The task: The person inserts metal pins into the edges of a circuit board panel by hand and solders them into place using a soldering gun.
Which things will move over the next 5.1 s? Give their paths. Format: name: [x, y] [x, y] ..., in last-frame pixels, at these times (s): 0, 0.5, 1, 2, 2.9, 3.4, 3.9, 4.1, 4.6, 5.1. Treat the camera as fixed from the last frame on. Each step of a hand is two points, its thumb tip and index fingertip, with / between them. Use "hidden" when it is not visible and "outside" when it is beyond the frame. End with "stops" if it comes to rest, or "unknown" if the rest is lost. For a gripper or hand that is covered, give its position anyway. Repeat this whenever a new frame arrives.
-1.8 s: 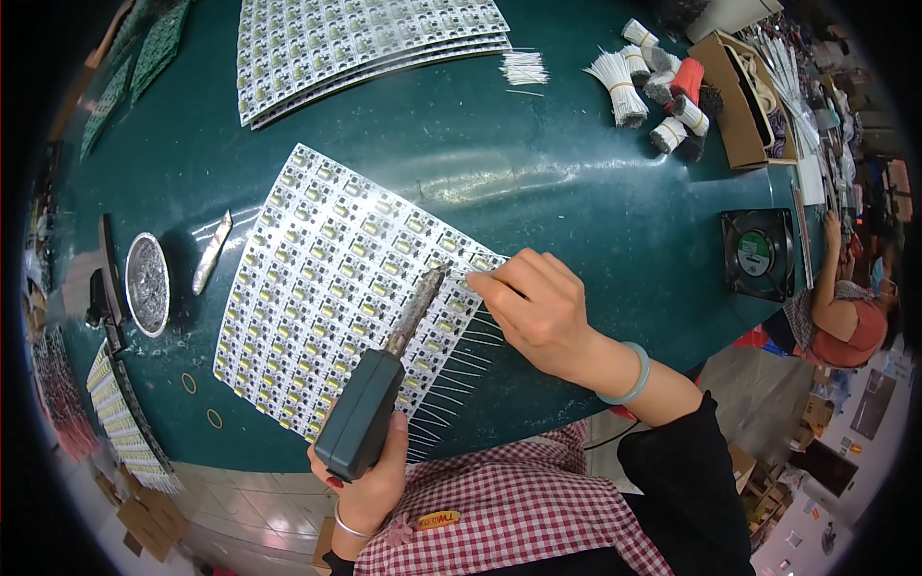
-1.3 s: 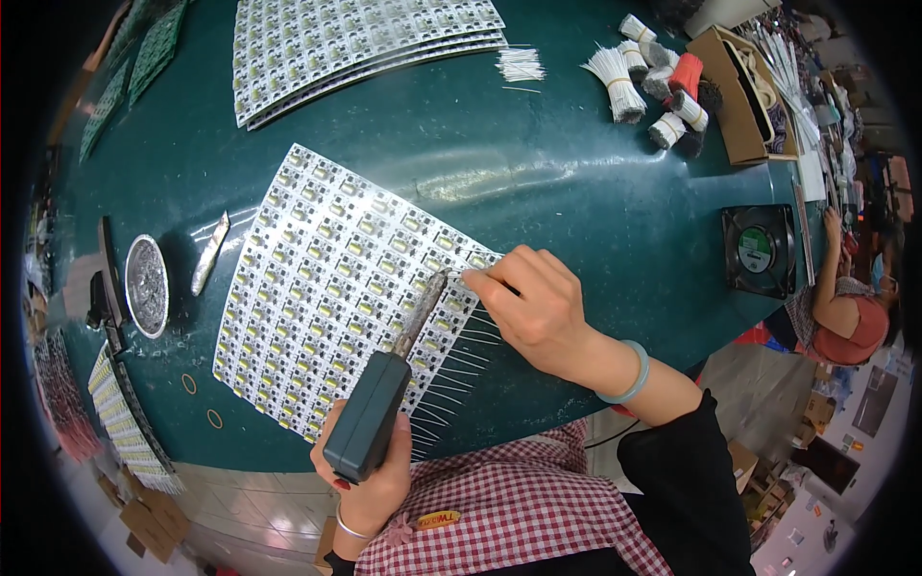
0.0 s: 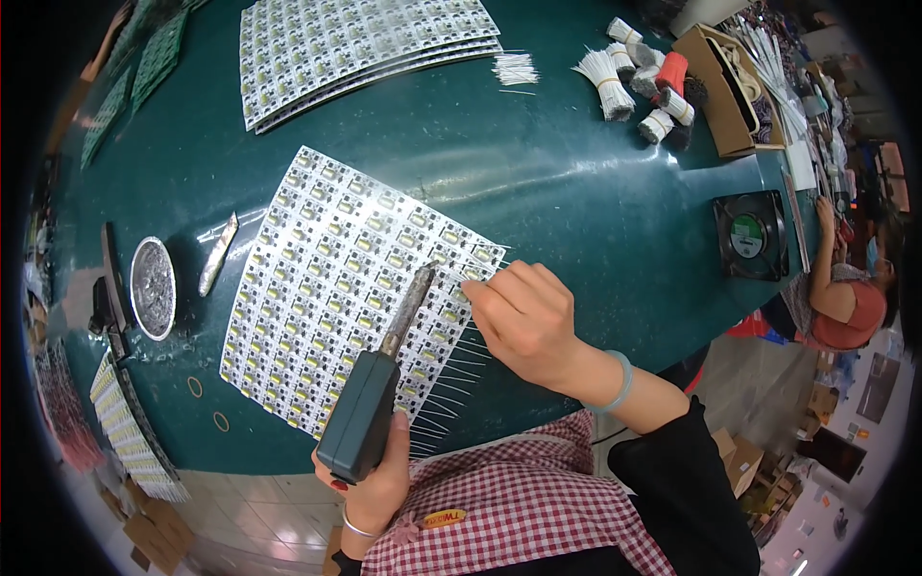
dark green soldering gun: [366, 396] [371, 393] [375, 392] [372, 394] [370, 395] [377, 391] [187, 502] [138, 431] [305, 422] [364, 407]
left hand: [397, 412]/[377, 405] [398, 411]/[377, 402] [401, 412]/[380, 400] [397, 412]/[379, 401] [400, 413]/[383, 404] [404, 408]/[388, 399] [228, 466]/[193, 452] [166, 437]/[153, 431] [347, 439]/[299, 412] [394, 424]/[374, 417]
right hand: [483, 304]/[474, 290] [480, 305]/[476, 293] [475, 308]/[474, 296] [475, 299]/[483, 304] [477, 295]/[487, 306] [477, 292]/[486, 306] [474, 294]/[485, 306] [474, 292]/[483, 302] [481, 298]/[486, 297] [473, 296]/[476, 292]

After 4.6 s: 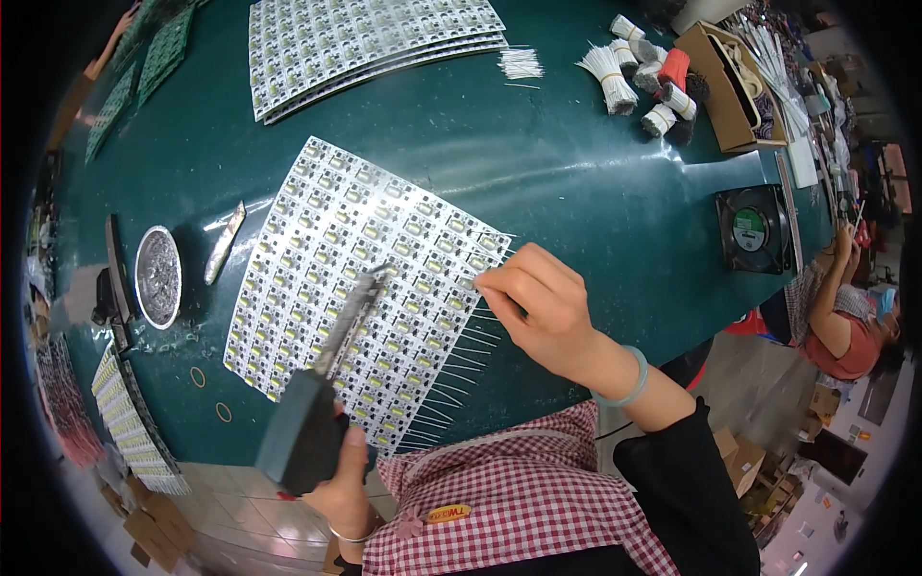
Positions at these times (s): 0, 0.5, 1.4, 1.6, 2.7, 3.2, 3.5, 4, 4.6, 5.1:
dark green soldering gun: [308, 412] [369, 396] [356, 405] [362, 392] [372, 390] [382, 390] [366, 399] [357, 402] [376, 395] [380, 392]
thin white wire pins: [470, 281] [463, 276] [458, 277] [459, 277] [467, 277] [466, 275] [468, 275] [487, 288] [454, 285] [455, 285]
left hand: [351, 429]/[303, 401] [399, 414]/[379, 407] [391, 420]/[371, 410] [395, 414]/[362, 403] [397, 415]/[373, 398] [415, 416]/[400, 410] [398, 418]/[377, 405] [389, 421]/[364, 398] [402, 418]/[387, 411] [410, 415]/[399, 414]
right hand: [487, 287]/[492, 284] [479, 285]/[483, 280] [477, 289]/[478, 283] [488, 285]/[488, 278] [483, 286]/[487, 284] [484, 285]/[487, 282] [483, 286]/[489, 284] [502, 298]/[504, 295] [473, 293]/[476, 292] [471, 293]/[474, 293]

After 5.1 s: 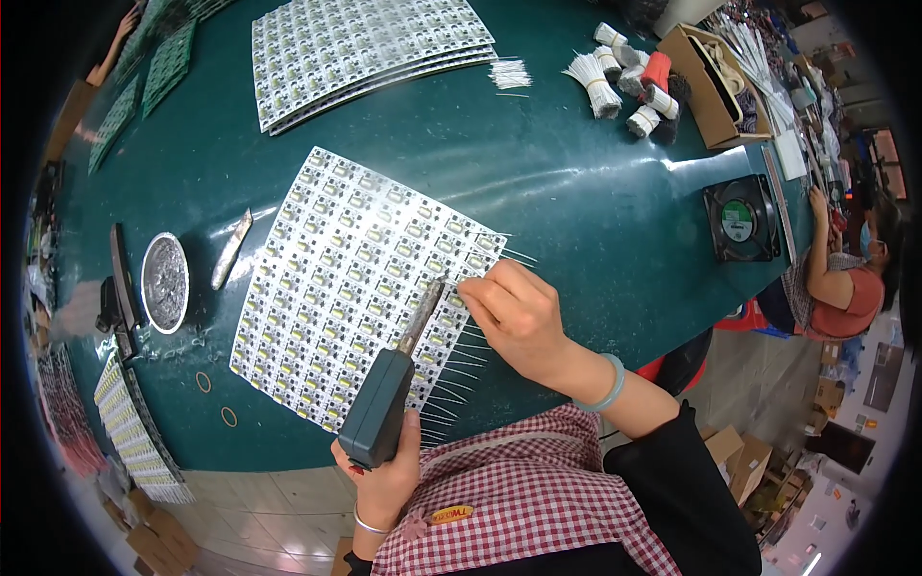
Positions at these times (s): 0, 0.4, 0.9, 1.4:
left hand: [413, 413]/[402, 413] [395, 419]/[377, 407] [402, 422]/[385, 413] [402, 427]/[386, 419]

